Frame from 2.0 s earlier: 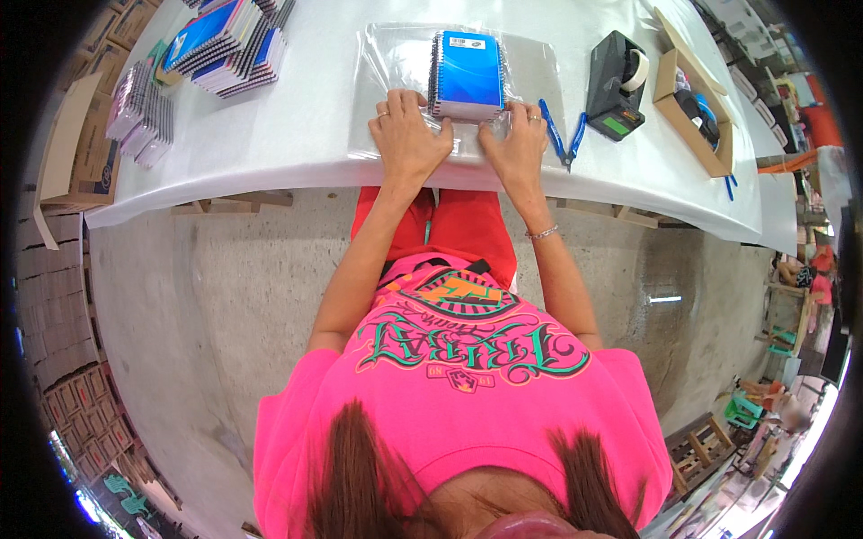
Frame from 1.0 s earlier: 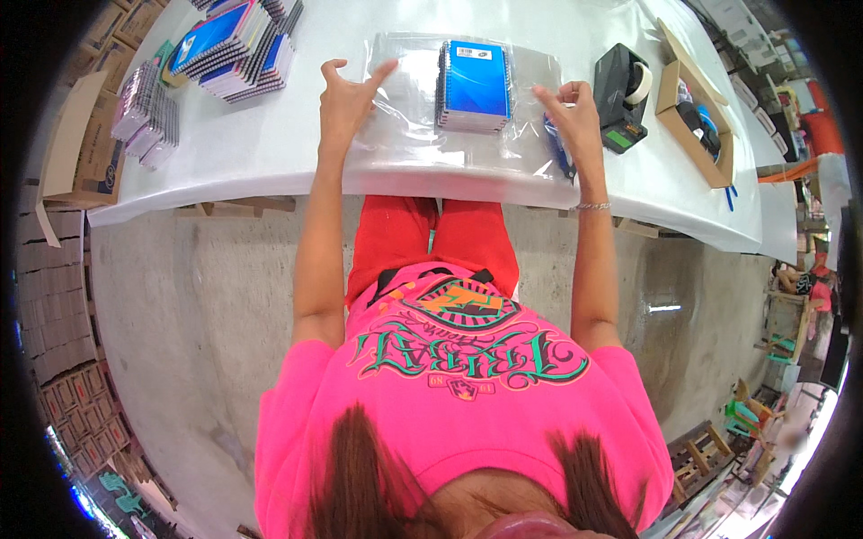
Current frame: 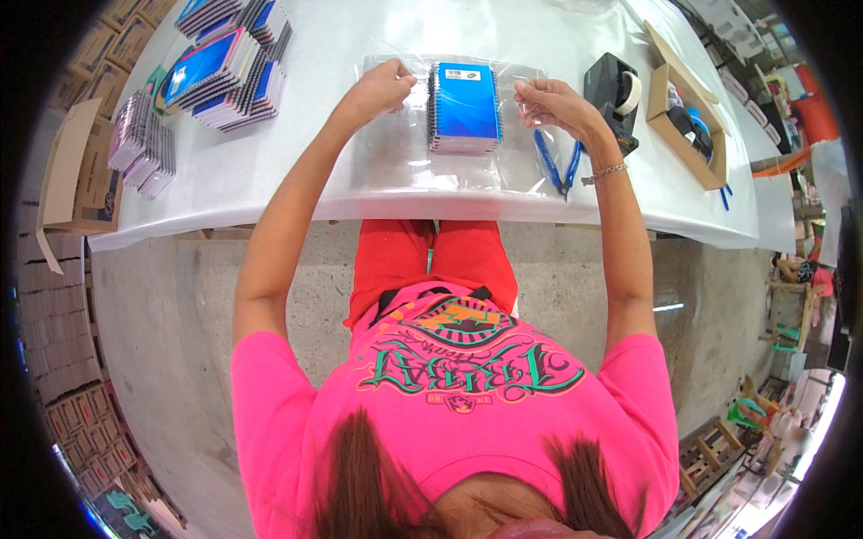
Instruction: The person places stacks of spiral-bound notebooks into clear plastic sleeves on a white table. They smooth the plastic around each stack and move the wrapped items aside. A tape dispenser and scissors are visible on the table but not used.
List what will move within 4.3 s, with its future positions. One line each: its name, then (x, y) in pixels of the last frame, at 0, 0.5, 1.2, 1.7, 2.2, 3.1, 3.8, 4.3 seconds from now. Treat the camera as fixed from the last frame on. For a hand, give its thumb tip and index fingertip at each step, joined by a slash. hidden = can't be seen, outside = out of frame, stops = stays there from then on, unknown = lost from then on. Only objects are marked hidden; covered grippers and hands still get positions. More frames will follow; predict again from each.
clear plastic wrapping sheet: (461, 148) (462, 139) (465, 135) (462, 130) (465, 129) stops
left hand: (415, 76)/(405, 81) (446, 59)/(436, 69) (453, 98)/(449, 83) (466, 133)/(465, 78) (472, 135)/(468, 75) (461, 111)/(454, 83) stops
right hand: (515, 85)/(517, 100) (493, 69)/(495, 93) (474, 81)/(480, 87) (476, 78)/(479, 86) (483, 89)/(480, 92) (481, 105)/(484, 63) (630, 126)/(628, 130) (627, 164)/(622, 169)

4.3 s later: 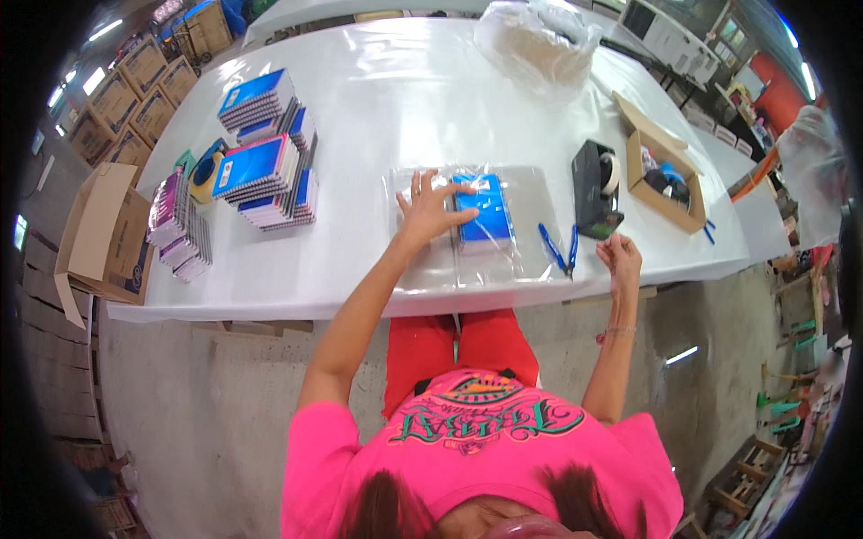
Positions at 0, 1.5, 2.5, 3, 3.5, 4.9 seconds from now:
left hand: (477, 220)/(468, 193) (463, 194)/(441, 179) (464, 193)/(462, 187) (475, 188)/(469, 153) (478, 218)/(463, 188) (466, 181)/(454, 150)
right hand: (616, 234)/(613, 238) (489, 182)/(496, 180) (511, 189)/(511, 180) (534, 176)/(538, 148) (487, 227)/(497, 192) (487, 193)/(472, 169)

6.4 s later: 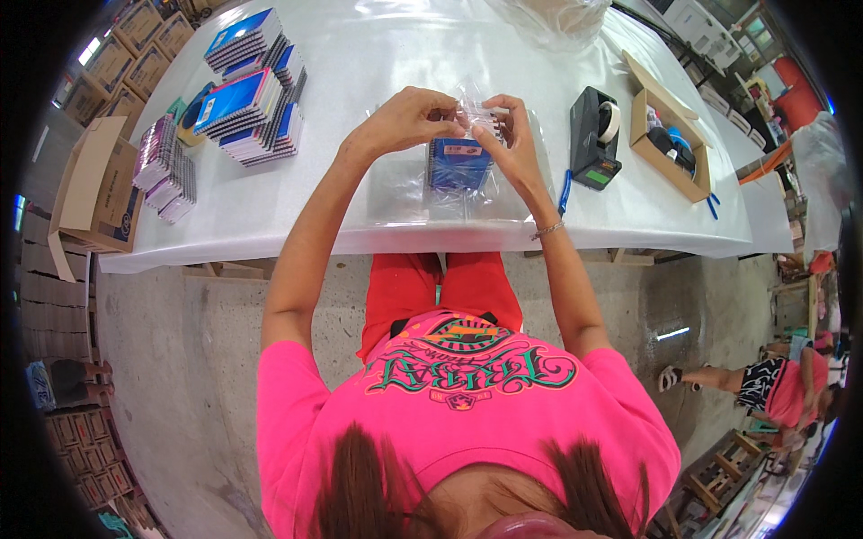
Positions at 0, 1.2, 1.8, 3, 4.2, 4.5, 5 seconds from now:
clear plastic wrapping sheet: (461, 154) (461, 160) (458, 166) (467, 163) (452, 169) (452, 170) (458, 167)
left hand: (459, 131)/(456, 123) (456, 115)/(457, 113) (463, 129)/(464, 119) (469, 150)/(471, 138) (465, 148)/(461, 139) (464, 148)/(458, 140) (454, 156)/(479, 124)
right hand: (477, 129)/(482, 108) (472, 130)/(467, 112) (470, 151)/(473, 118) (625, 150)/(623, 160) (473, 128)/(479, 148) (475, 133)/(481, 154) (475, 136)/(481, 156)

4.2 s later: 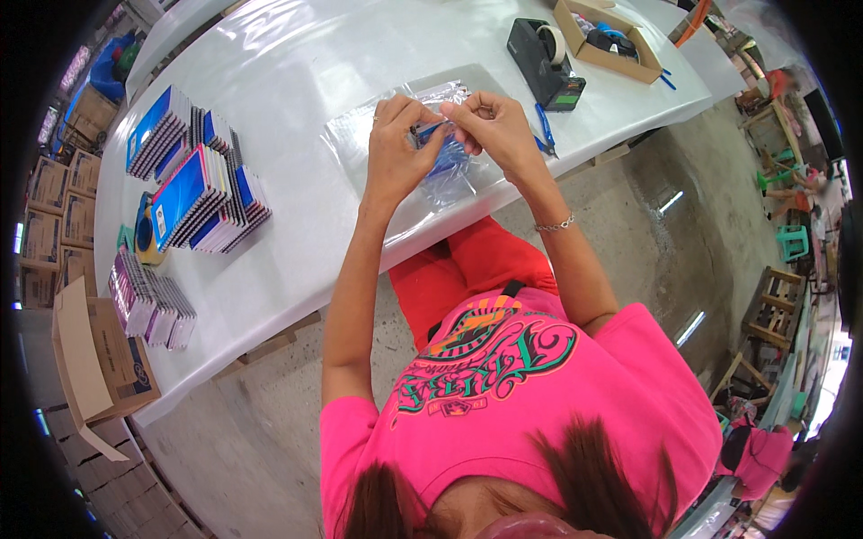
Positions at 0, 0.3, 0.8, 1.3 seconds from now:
left hand: (442, 128)/(434, 121) (441, 128)/(432, 123) (436, 140)/(448, 99) (434, 142)/(444, 102)
right hand: (445, 105)/(457, 122) (445, 109)/(459, 126) (446, 112)/(460, 128) (447, 137)/(474, 144)

